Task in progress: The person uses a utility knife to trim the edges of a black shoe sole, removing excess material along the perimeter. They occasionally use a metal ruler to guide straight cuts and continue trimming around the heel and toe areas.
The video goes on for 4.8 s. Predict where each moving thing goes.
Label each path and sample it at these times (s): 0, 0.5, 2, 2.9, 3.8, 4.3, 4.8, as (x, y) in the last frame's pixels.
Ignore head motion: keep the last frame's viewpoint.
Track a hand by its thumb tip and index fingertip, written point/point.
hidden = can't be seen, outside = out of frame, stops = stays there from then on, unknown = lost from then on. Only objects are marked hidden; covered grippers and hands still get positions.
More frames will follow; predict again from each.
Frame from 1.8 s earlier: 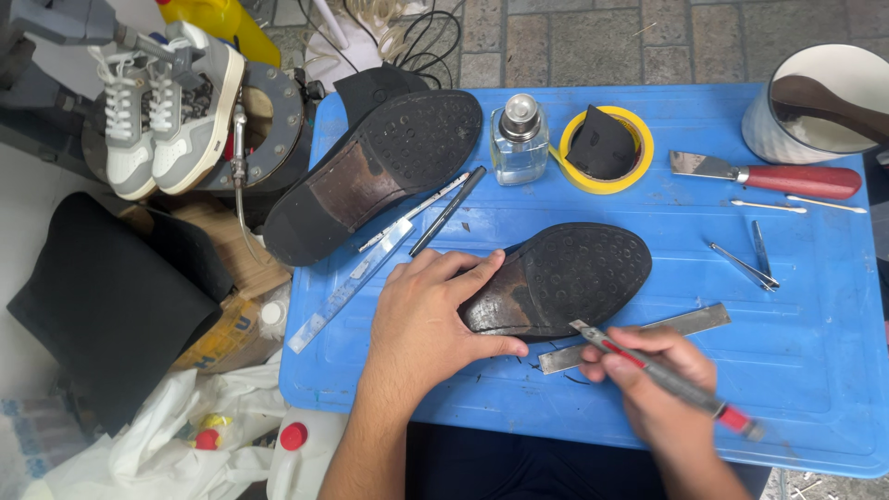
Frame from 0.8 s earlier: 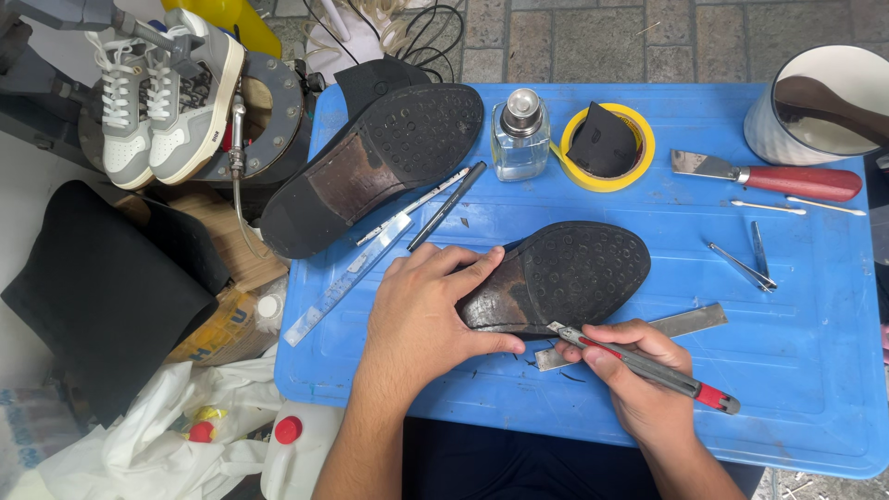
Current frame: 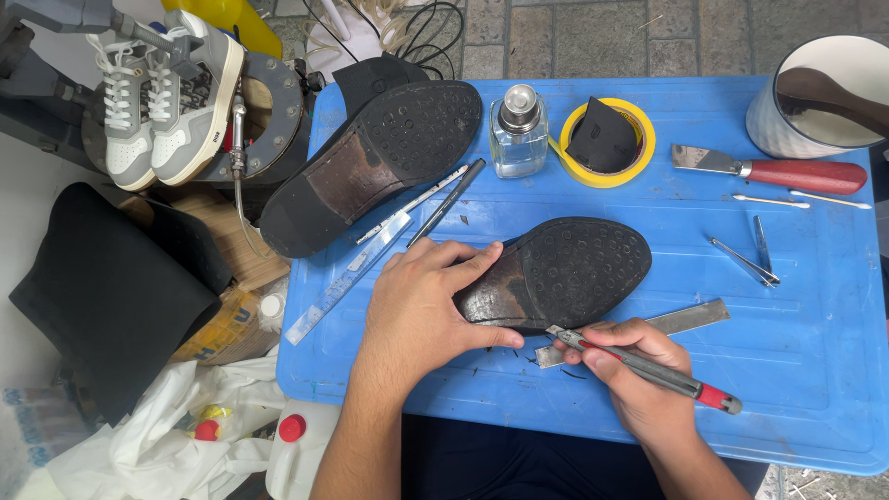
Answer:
grey and red utility knife: (645, 368) (660, 383) (614, 397) (616, 399) (603, 397) (599, 407) (598, 408)
right hand: (591, 354)/(588, 340) (604, 351)/(612, 330) (580, 377)/(569, 351) (581, 378)/(568, 353) (573, 370)/(560, 348) (570, 374)/(556, 356) (571, 375)/(555, 359)

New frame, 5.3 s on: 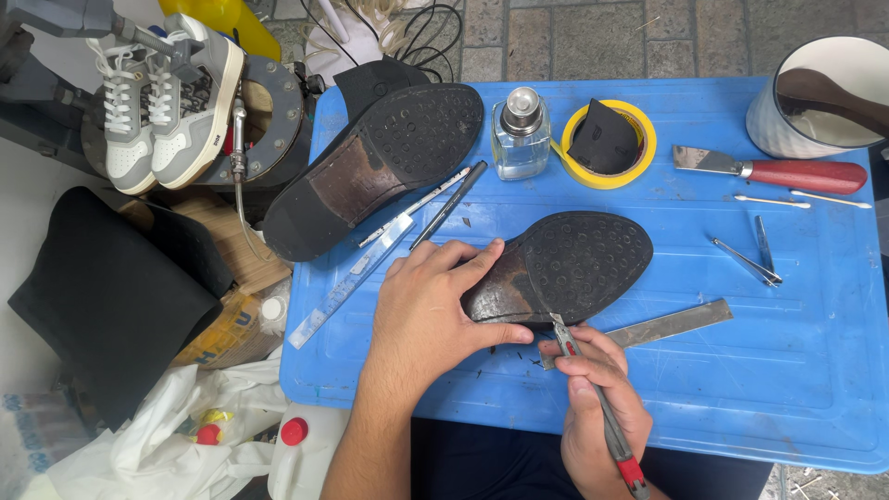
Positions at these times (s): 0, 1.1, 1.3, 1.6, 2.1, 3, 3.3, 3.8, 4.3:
grey and red utility knife: (599, 407) (597, 406) (603, 409) (606, 411) (598, 417) (675, 406) (691, 300) (641, 250) (719, 254)
left hand: (533, 350)/(498, 247) (531, 350)/(499, 247) (532, 352)/(500, 248) (532, 352)/(500, 248) (533, 351)/(501, 249) (533, 351)/(498, 248) (544, 339)/(548, 307) (550, 346)/(547, 339) (541, 358)/(504, 244)
right hand: (573, 378)/(557, 364) (568, 375)/(551, 366) (573, 377)/(555, 371) (577, 385)/(559, 375) (570, 381)/(553, 372) (625, 376)/(636, 361) (642, 272)/(651, 250) (641, 247)/(632, 203) (702, 249)/(647, 242)

